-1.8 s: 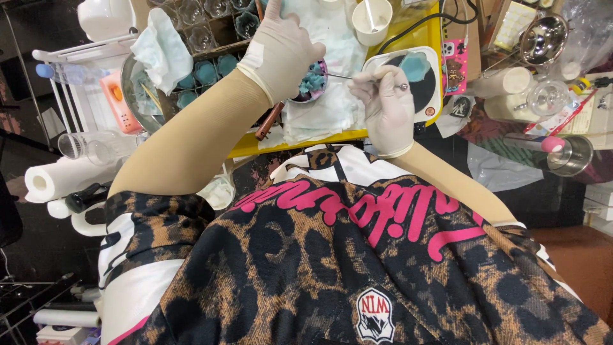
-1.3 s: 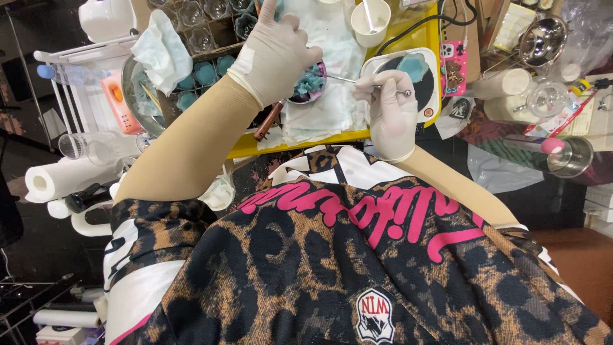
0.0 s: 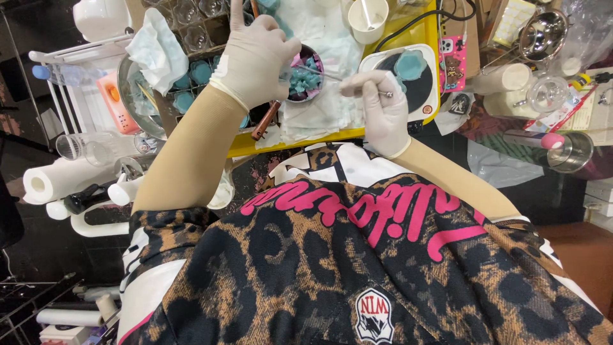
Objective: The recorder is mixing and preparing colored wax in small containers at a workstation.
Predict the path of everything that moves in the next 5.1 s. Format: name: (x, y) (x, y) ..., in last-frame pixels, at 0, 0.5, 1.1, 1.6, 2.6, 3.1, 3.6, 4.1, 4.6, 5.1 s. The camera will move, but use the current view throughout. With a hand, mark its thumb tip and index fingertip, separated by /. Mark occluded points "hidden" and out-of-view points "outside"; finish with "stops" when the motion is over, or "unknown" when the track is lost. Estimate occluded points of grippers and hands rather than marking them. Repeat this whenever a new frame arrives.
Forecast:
thin metal stirring rod: (349, 83) (357, 73) (354, 77) (360, 78) (363, 96) (366, 104) (379, 109) (500, 106) (597, 112) (592, 100)
flower-shaped glass cup: (285, 75) (302, 116) (302, 126) (276, 123) (276, 72) (267, 65) (268, 69) (343, 102) (484, 114) (473, 103)
left hand: (282, 87)/(286, 56) (312, 131)/(300, 111) (306, 130)/(299, 121) (293, 131)/(272, 116) (292, 93)/(273, 68) (287, 91)/(266, 64) (286, 93)/(268, 66) (342, 123)/(337, 90) (455, 132)/(463, 101) (450, 122)/(448, 88)
right hand: (366, 85)/(355, 84) (382, 65)/(369, 66) (382, 68)/(367, 69) (389, 71)/(374, 65) (390, 96)/(381, 89) (395, 107)/(387, 105) (419, 114)/(410, 110) (556, 129)/(552, 112) outside outside

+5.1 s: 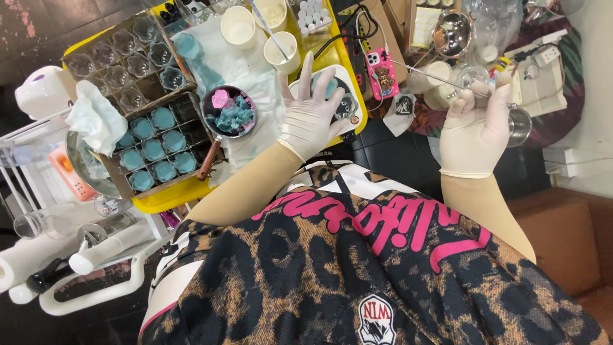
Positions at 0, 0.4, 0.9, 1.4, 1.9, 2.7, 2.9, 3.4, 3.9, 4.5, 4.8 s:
thin metal stirring rod: (454, 84) (439, 83) (413, 85) (398, 89) (393, 90) (387, 97) (375, 94) (319, 113) (269, 116) (257, 122) (254, 128)
flower-shaped glass cup: (345, 105) (338, 112) (329, 120) stops
flower-shaped glass cup with teal wax residue: (322, 91) (322, 91) (322, 91) (322, 91) (303, 126) (304, 125) (300, 127) (281, 134) (255, 128) (246, 130) (244, 132)
left hand: (350, 124)/(339, 94) (337, 133)/(333, 96) (320, 140)/(295, 110) (316, 139)/(291, 112) (314, 140)/(287, 114) (311, 142)/(291, 118) (306, 143)/(288, 119) (284, 151)/(268, 125) (254, 143)/(235, 119) (242, 147)/(225, 119) (240, 147)/(223, 120)
right hand: (510, 92)/(505, 77) (491, 87)/(487, 70) (472, 81)/(462, 67) (453, 80)/(441, 68) (448, 82)/(438, 72) (432, 83)/(417, 81) (429, 75)/(415, 74) (353, 111)/(340, 111) (287, 116)/(294, 128) (273, 122)/(281, 133) (268, 133)/(275, 137)

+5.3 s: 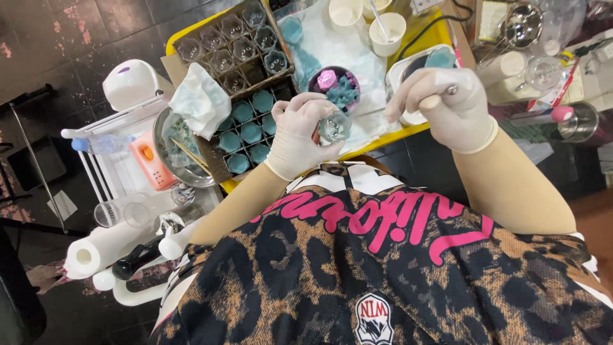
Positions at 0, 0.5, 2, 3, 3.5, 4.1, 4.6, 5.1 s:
thin metal stirring rod: (391, 106) (414, 90) (419, 108) (414, 84) (415, 87) (419, 82) (416, 86) (415, 98)
flower-shaped glass cup with teal wax residue: (334, 127) (352, 116) (352, 106) (360, 119) (358, 120) (357, 123) (353, 112) (348, 102)
left hand: (338, 142)/(330, 117) (358, 129)/(346, 105) (360, 115)/(344, 101) (365, 140)/(352, 105) (364, 142)/(353, 108) (360, 145)/(357, 110) (359, 133)/(347, 98) (358, 114)/(341, 93)
right hand: (422, 104)/(413, 113) (454, 82)/(437, 91) (459, 114)/(445, 118) (449, 64)/(441, 81) (457, 67)/(446, 83) (468, 58)/(454, 75) (458, 72)/(449, 90) (456, 112)/(441, 107)

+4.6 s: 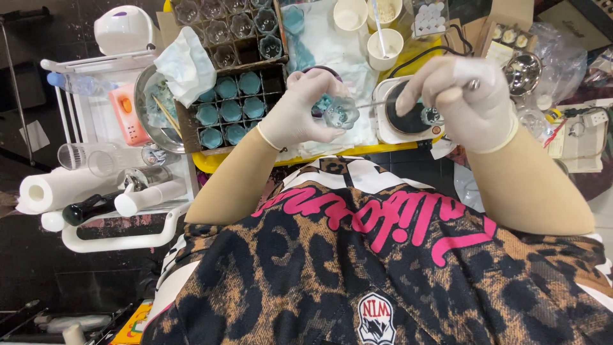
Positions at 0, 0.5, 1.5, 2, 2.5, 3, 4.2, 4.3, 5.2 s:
thin metal stirring rod: (402, 100) (399, 112) (410, 97) (401, 116) (398, 116) (391, 125) (390, 122) (404, 114) (376, 72)
flower-shaped glass cup with teal wax residue: (340, 113) (336, 101) (333, 101) (333, 101) (333, 96) (332, 96) (334, 97) (335, 98) (340, 126)
left hand: (342, 135)/(337, 98) (344, 116)/(332, 91) (341, 115)/(328, 93) (342, 112)/(325, 91) (340, 109)/(327, 88) (339, 106)/(322, 92) (341, 110)/(325, 87) (340, 112)/(327, 84) (333, 148)/(343, 115)
right hand: (443, 94)/(432, 112) (433, 134)/(422, 127) (467, 105)/(440, 109) (440, 133)/(425, 127) (442, 142)/(425, 132) (419, 150)/(409, 142) (422, 141)/(410, 137) (450, 127)/(430, 118) (403, 37)/(395, 60)

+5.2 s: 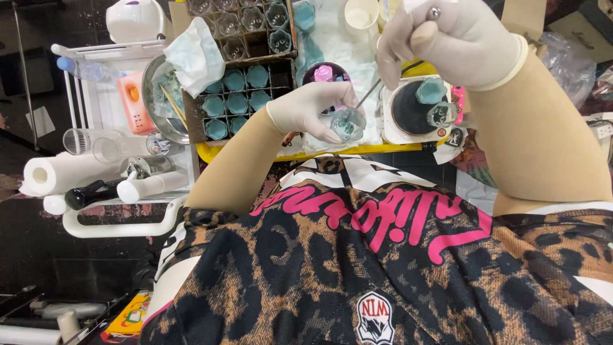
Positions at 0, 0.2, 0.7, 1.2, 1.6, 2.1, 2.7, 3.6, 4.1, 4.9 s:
thin metal stirring rod: (389, 70) (392, 65) (399, 74) (399, 87) (408, 88) (410, 102) (408, 87) (360, 73) (371, 78) (358, 141)
flower-shaped glass cup with teal wax residue: (348, 124) (346, 122) (343, 127) (340, 126) (342, 127) (344, 125) (343, 125) (335, 133) (328, 129) (321, 91)
left hand: (340, 145)/(352, 113) (339, 143)/(349, 112) (336, 147)/(346, 113) (334, 147)/(347, 114) (336, 147)/(349, 114) (337, 145)/(352, 112) (333, 145)/(352, 114) (321, 152)/(344, 122) (317, 150)/(337, 117) (337, 100)/(310, 86)
right hand: (419, 35)/(408, 58) (429, 31)/(416, 56) (447, 51)/(429, 74) (442, 64)/(430, 83) (456, 76)/(438, 93) (461, 99)/(439, 105) (470, 57)/(441, 85) (388, 40)/(384, 63) (404, 55)/(394, 68) (369, 175)/(374, 167)

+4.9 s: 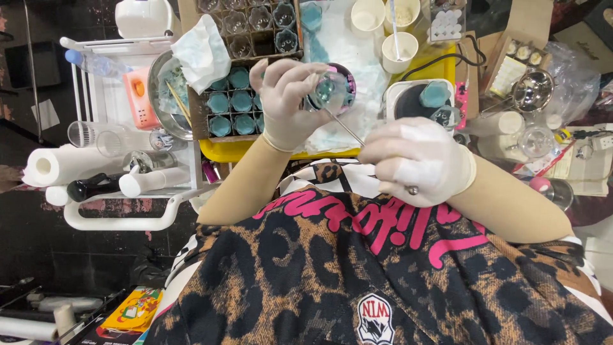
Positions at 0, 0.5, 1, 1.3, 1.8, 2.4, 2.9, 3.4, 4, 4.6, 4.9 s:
thin metal stirring rod: (364, 144) (376, 150) (394, 108) (387, 107) (383, 98) (380, 100) (373, 107) (377, 105) (379, 105) (377, 108) (382, 98)
flower-shaped glass cup with teal wax residue: (328, 92) (327, 100) (327, 96) (328, 96) (326, 101) (318, 103) (316, 104) (317, 99) stops
left hand: (343, 102)/(316, 86) (338, 106)/(312, 99) (336, 104)/(319, 87) (338, 109)/(321, 90) (333, 115)/(324, 94) (326, 117)/(317, 94) (326, 115)/(315, 93) stops
right hand: (374, 178)/(379, 170) (391, 189)/(394, 177) (429, 112)/(415, 117) (416, 104)/(408, 115) (408, 91)/(397, 99) (413, 93)/(402, 100) (403, 101)/(390, 109) (409, 100)/(394, 107) (413, 98)/(392, 103) (415, 109)/(394, 105) (418, 98)/(400, 95)

